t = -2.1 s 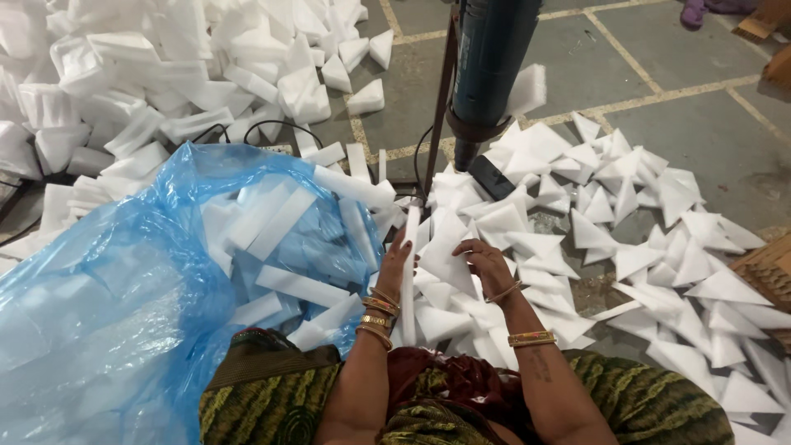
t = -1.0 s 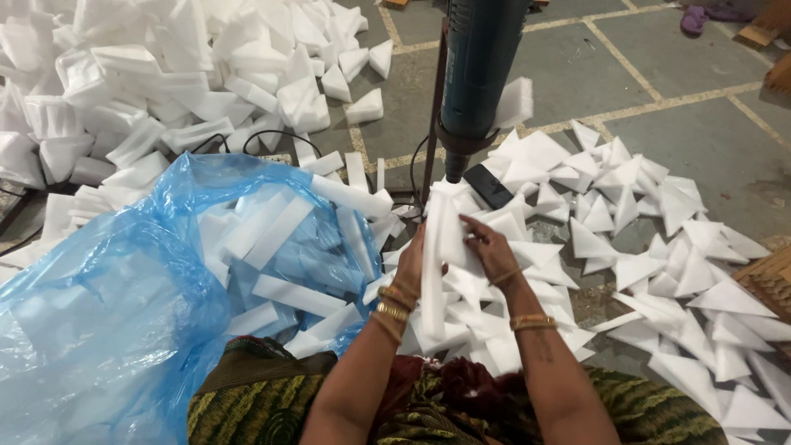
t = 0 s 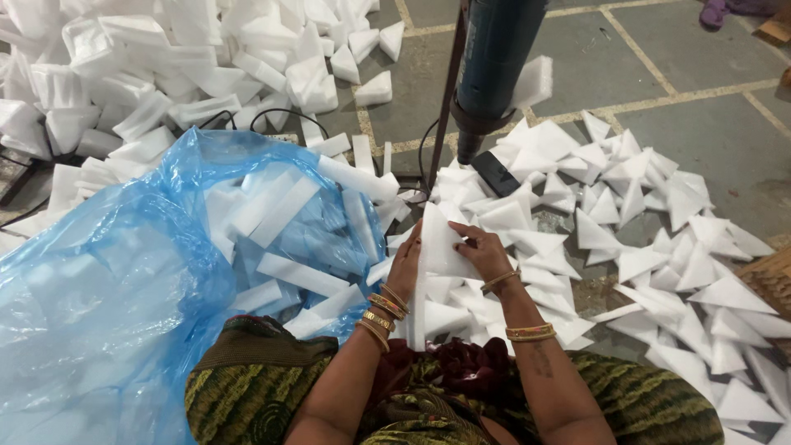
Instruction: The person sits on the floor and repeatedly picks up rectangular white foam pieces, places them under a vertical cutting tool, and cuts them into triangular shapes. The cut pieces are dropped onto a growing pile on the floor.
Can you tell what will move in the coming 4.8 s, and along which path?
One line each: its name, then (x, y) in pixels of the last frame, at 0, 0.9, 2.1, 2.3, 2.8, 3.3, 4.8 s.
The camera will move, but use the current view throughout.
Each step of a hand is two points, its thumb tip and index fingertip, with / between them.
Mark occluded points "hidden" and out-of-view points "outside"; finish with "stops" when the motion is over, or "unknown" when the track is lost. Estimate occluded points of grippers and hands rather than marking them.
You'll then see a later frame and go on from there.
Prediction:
white foam strip: (421, 277) (369, 247) (379, 259) (389, 261) (415, 270) (424, 266) (427, 275)
white foam triangle: (445, 247) (394, 269) (400, 278) (409, 282) (430, 297) (443, 294) (446, 299)
white foam triangle: hidden (462, 254) (471, 264) (455, 257) (445, 251) (453, 246) (453, 251)
left hand: (419, 241)/(424, 221) (362, 237)/(365, 222) (375, 244)/(374, 229) (387, 246)/(386, 228) (414, 257)/(417, 231) (422, 251)/(428, 228) (423, 264)/(425, 235)
right hand: (455, 248)/(451, 225) (459, 287)/(473, 266) (470, 257)/(473, 240) (464, 244)/(466, 230) (451, 242)/(450, 228) (460, 236)/(458, 224) (454, 242)/(449, 223)

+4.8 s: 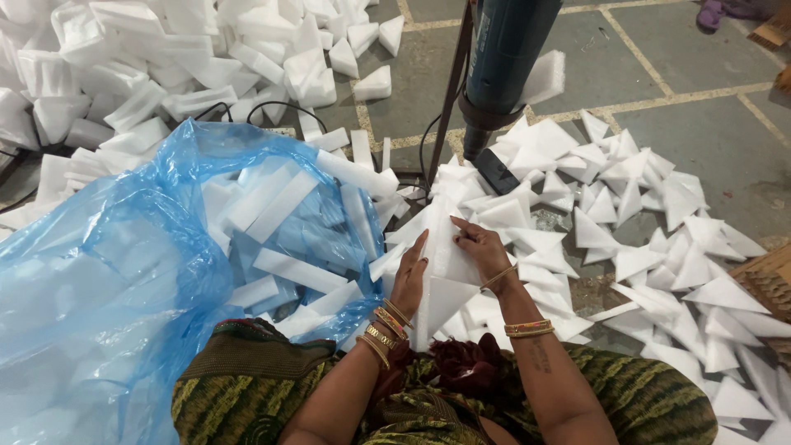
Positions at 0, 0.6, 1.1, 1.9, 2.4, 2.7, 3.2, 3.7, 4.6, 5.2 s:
white foam strip: (428, 274) (415, 289) (414, 290) (415, 295) (416, 297) (415, 299) (416, 300) (417, 298) (436, 258) (440, 246)
white foam triangle: (446, 299) (435, 310) (434, 312) (440, 318) (440, 319) (442, 319) (444, 322) (445, 321) (464, 285) (471, 275)
white foam triangle: (455, 251) (440, 265) (438, 267) (439, 270) (439, 272) (436, 270) (439, 268) (442, 265) (461, 233) (467, 219)
left hand: (424, 263)/(427, 233) (412, 233)/(410, 209) (416, 235)/(413, 211) (410, 236)/(411, 219) (403, 238)/(407, 224) (406, 238)/(412, 224) (408, 240)/(414, 227) (410, 247)/(412, 232) (429, 205)/(443, 196) (438, 195)/(448, 180)
right hand: (456, 241)/(451, 222) (444, 251)/(436, 233) (440, 253)/(434, 233) (440, 252)/(432, 247) (439, 253)/(431, 251) (437, 265)/(435, 247) (443, 258)/(437, 241) (444, 259)/(438, 240) (464, 225)/(461, 213) (475, 207)/(470, 185)

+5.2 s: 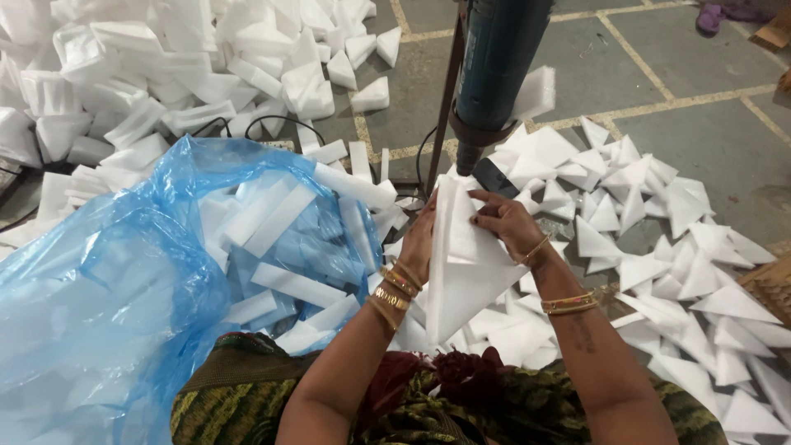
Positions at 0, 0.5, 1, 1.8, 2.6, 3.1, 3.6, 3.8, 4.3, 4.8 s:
white foam strip: (438, 260) (430, 305) (435, 305) (407, 282) (416, 263) (431, 205) (409, 264) (398, 283) (405, 298) (408, 308)
white foam triangle: (470, 288) (460, 328) (463, 328) (433, 293) (439, 287) (458, 224) (435, 286) (426, 313) (421, 331) (426, 338)
white foam triangle: (465, 231) (457, 271) (460, 273) (455, 253) (456, 234) (475, 189) (452, 228) (441, 245) (447, 268) (441, 276)
left hand: (434, 208)/(445, 191) (425, 253)/(427, 226) (427, 256)/(429, 230) (407, 270)/(408, 232) (424, 268)/(425, 233) (443, 202)/(448, 186) (419, 269)/(427, 231) (403, 298)/(415, 254) (415, 317)/(414, 243) (414, 322)/(418, 245)
right hand: (472, 220)/(467, 197) (456, 259)/(448, 235) (455, 259)/(447, 236) (465, 266)/(464, 244) (471, 259)/(464, 238) (495, 214)/(491, 191) (468, 258)/(462, 235) (455, 286)/(452, 259) (459, 281)/(464, 245) (449, 290)/(452, 254)

